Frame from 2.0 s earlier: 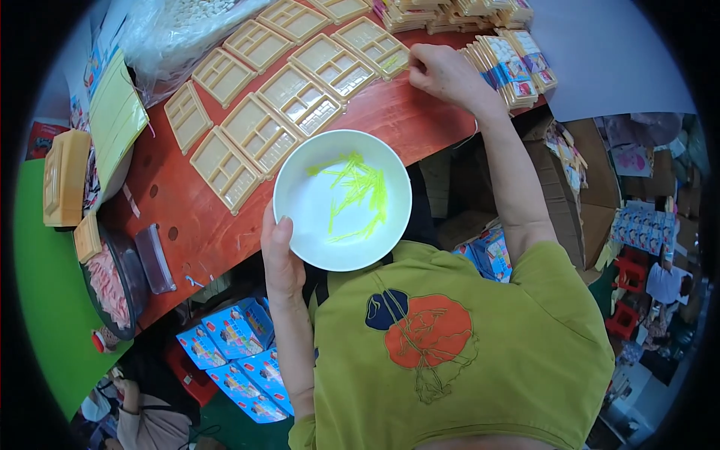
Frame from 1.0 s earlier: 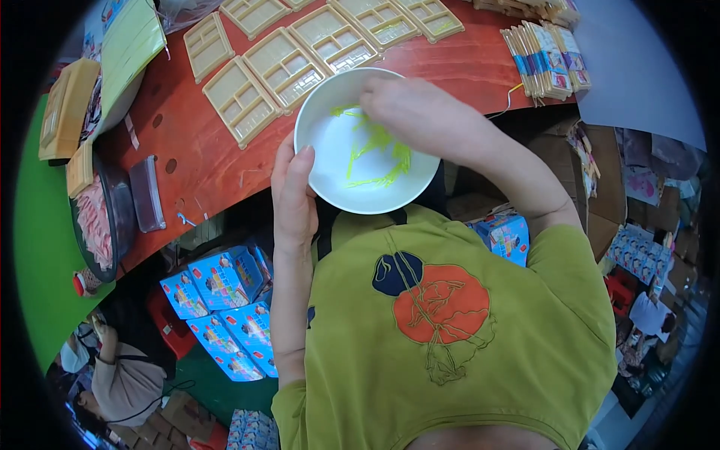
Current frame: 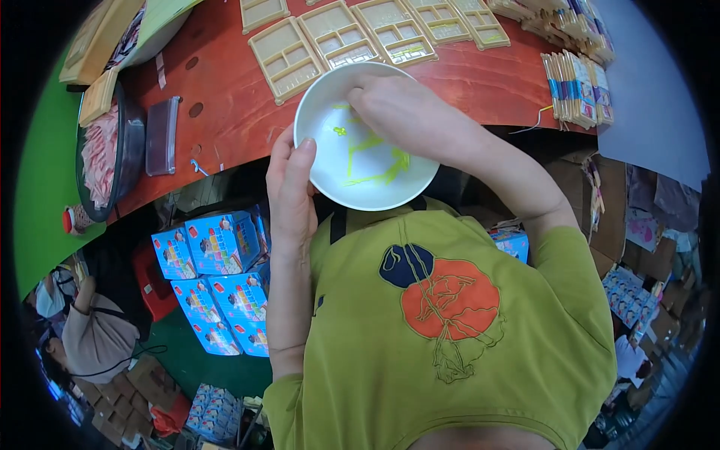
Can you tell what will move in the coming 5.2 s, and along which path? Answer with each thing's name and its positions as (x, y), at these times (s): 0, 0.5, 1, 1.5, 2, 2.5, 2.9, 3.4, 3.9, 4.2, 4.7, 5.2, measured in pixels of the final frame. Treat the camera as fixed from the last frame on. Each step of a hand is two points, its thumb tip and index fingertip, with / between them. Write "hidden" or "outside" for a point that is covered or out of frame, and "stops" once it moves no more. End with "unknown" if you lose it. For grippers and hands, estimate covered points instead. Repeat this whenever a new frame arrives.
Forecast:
white bowl with yellow sticks: (367, 136) (335, 155) (328, 155) (309, 164) (273, 179) (201, 144) (197, 119) (199, 120) (200, 121) (199, 123) (194, 120) (194, 120)
beige compartment tray: (263, 10) (263, 10) (263, 10) (263, 10) (263, 10) (263, 10) (263, 10) (280, 1) outside outside outside outside
left hand: (303, 138)/(309, 120) (268, 165)/(283, 143) (260, 170)/(273, 147) (246, 181)/(259, 157) (217, 208)/(229, 181) (174, 195)/(184, 170) (178, 168)/(184, 157) (180, 167)/(188, 155) (182, 166)/(189, 155) (178, 170)/(188, 158) (191, 190)/(171, 193) (404, 98)/(387, 55)
right hand: (363, 112)/(365, 104) (351, 66)/(354, 54) (337, 129)/(341, 120) (312, 157)/(313, 148) (286, 77)/(287, 72) outside outside outside outside outside outside (443, 45)/(454, 25)

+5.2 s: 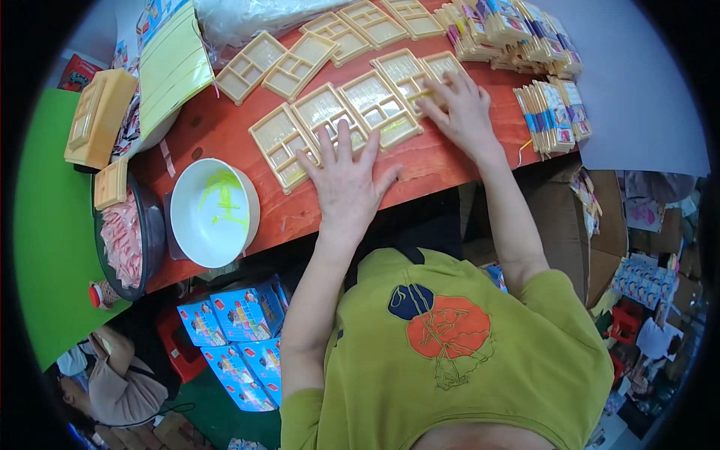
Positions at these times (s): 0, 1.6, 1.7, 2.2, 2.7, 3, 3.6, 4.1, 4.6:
beige compartment tray: (299, 65) (308, 58) (302, 59) (311, 50) (314, 41) (325, 38) (318, 33) stops
beige compartment tray: (250, 66) (256, 87) (243, 87) (258, 83) stops
beige compartment tray: (336, 37) (336, 37) (336, 37) (336, 37) (332, 37) (341, 40) (382, 46) (382, 27) (374, 36)
beige compartment tray: (372, 22) (372, 22) (372, 22) (372, 22) (370, 18) (367, 24) (335, 28) (338, 33) (331, 36)
beige compartment tray: (328, 121) (344, 142) stops
beige compartment tray: (380, 109) (391, 129) stops
beige compartment tray: (406, 81) (426, 100) stops
beige compartment tray: (448, 79) (468, 95) stops
left hand: (395, 169)/(374, 131) (283, 93)/(282, 86) (268, 90)/(267, 84) (298, 70)/(293, 70) (343, 67)/(336, 67) (313, 62)/(305, 61) (329, 58)/(322, 55) (352, 55)/(351, 55) (363, 54)/(359, 50)
right hand: (423, 106)/(429, 83) (338, 80)/(334, 75) (332, 79)/(326, 77) (344, 50)/(342, 49) (347, 23)/(352, 21) (348, 26)/(351, 22) (368, 17)/(361, 11) (385, 62)/(384, 53) (400, 55)/(394, 48)

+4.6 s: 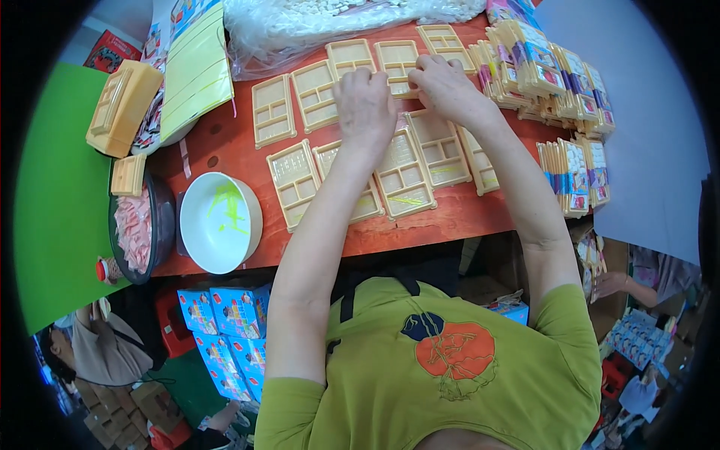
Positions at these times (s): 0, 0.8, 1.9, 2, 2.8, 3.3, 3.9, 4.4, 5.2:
white bowl with yellow sticks: (221, 223) (221, 223) (221, 223) (221, 223) (221, 223) (221, 223) (223, 212) (228, 213) (227, 202)
beige compartment tray: (316, 96) (297, 100) (299, 106) stops
beige compartment tray: (273, 110) (255, 118) stops
beige compartment tray: (398, 67) (393, 60) (388, 68) (388, 68) (388, 68) (378, 65) (390, 67) stops
beige compartment tray: (352, 65) (340, 85) stops
beige compartment tray: (447, 47) (447, 47) (409, 24) (412, 26) (432, 58) (426, 59) stops
left hand: (384, 88)/(381, 82) (324, 122)/(306, 112) (378, 77)/(380, 86) (366, 69)/(376, 82) (369, 206)/(366, 193) (305, 264)/(299, 259) (208, 273)/(205, 270) (231, 256)/(219, 244) (219, 246)/(214, 236)
right hand: (423, 91)/(419, 82) (372, 86)/(374, 75) (426, 40)/(429, 37) (427, 42)/(429, 36) (424, 66)/(436, 71) (361, 81)/(369, 63) (308, 137)/(313, 120) (240, 218)/(233, 211) (229, 189)/(218, 184)

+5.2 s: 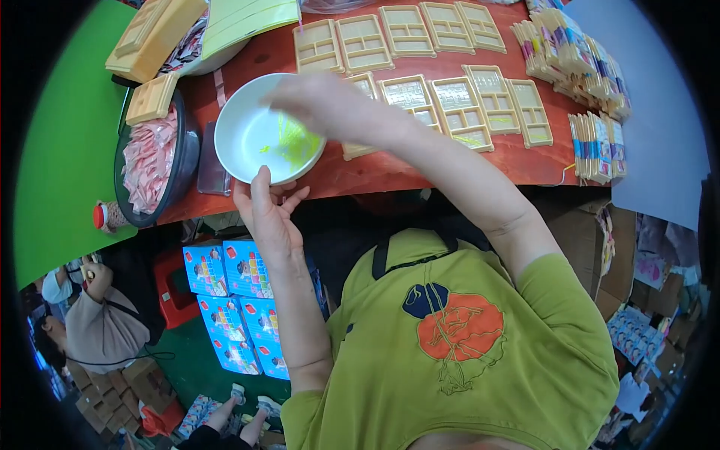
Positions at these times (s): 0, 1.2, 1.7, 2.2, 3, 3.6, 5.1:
white bowl with yellow sticks: (270, 129) (273, 136) (275, 137) (273, 135) (277, 134) (277, 125) (353, 69)
left hand: (263, 168)/(250, 165) (268, 178)/(253, 175) (269, 178)/(249, 176) (273, 175)/(251, 175) (271, 174)/(250, 174) (258, 169)/(241, 165) (339, 96)/(310, 99)
right hand: (288, 104)/(275, 98) (296, 127)/(292, 123) (352, 63)/(350, 56) (299, 127)/(299, 124) (299, 153)/(301, 144) (288, 125)/(286, 121) (449, 33)/(448, 29)

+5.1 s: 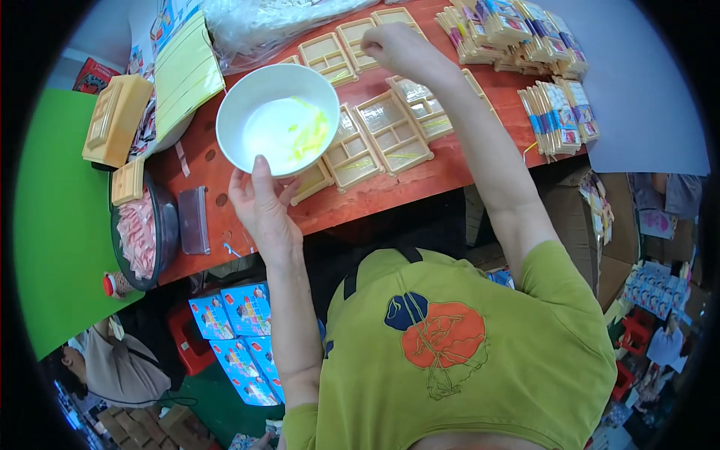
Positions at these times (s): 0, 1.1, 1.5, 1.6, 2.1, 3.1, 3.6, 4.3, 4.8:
white bowl with yellow sticks: (278, 120) (300, 109) (295, 126) (320, 127) (273, 210) (135, 123) (151, 123) outside outside
beige compartment tray: (398, 22) (398, 22) (398, 22) (398, 22) (395, 26) (406, 35) stops
left hand: (261, 157)/(248, 160) (280, 148)/(266, 150) (270, 170)/(263, 166) (280, 171)/(275, 164) (248, 254)/(245, 239) (134, 137)/(148, 128) (160, 153)/(173, 138) (275, 83)/(268, 70) (243, 220)/(232, 215)
right hand: (362, 52)/(361, 48) (359, 38)/(354, 31) (396, 46)/(393, 40) (389, 54)/(388, 48) (388, 48)/(390, 40) (326, 158)/(312, 150) (414, 155)/(398, 143) outside outside

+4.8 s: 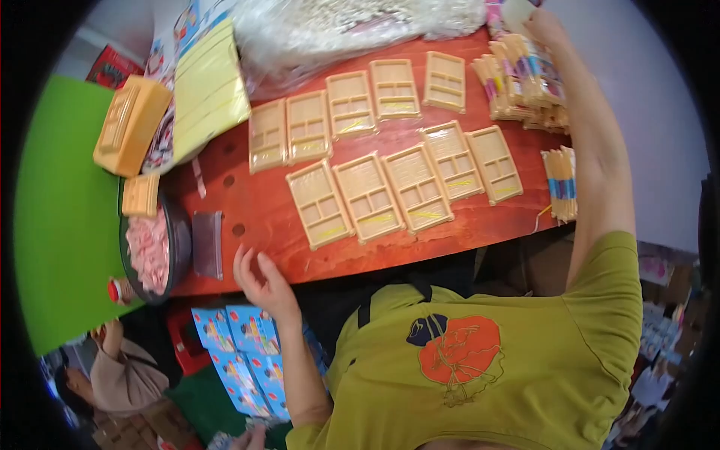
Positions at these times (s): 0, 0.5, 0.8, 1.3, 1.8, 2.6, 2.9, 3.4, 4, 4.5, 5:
bunch of small pink packets: hidden hidden hidden hidden (157, 233) (197, 208) (257, 191) (257, 211) (258, 207) (262, 216) (262, 220)
small pink packet: hidden hidden hidden hidden hidden hidden hidden (259, 211) (275, 154) (277, 156) hidden
small pink packet: hidden hidden hidden hidden hidden hidden hidden hidden hidden (303, 174) (326, 228)
left hand: (262, 251)/(251, 244) (280, 160)/(270, 150) (268, 173)/(253, 164) (168, 244)/(165, 247) (163, 234)/(159, 246) (195, 219)/(199, 218) (259, 200)/(262, 193) (258, 216)/(256, 204) (258, 212)/(259, 204) (265, 210)/(265, 206) (263, 213)/(264, 210)
right hand: (519, 10)/(514, 7) (351, 129)/(342, 109) (366, 125)/(354, 102) (331, 176)/(319, 163) (327, 185)/(317, 176) (303, 185)/(296, 175) (252, 181)/(243, 163) (274, 212)/(269, 206) (288, 158)/(285, 150) (317, 171)/(315, 165) (351, 226)/(342, 224)

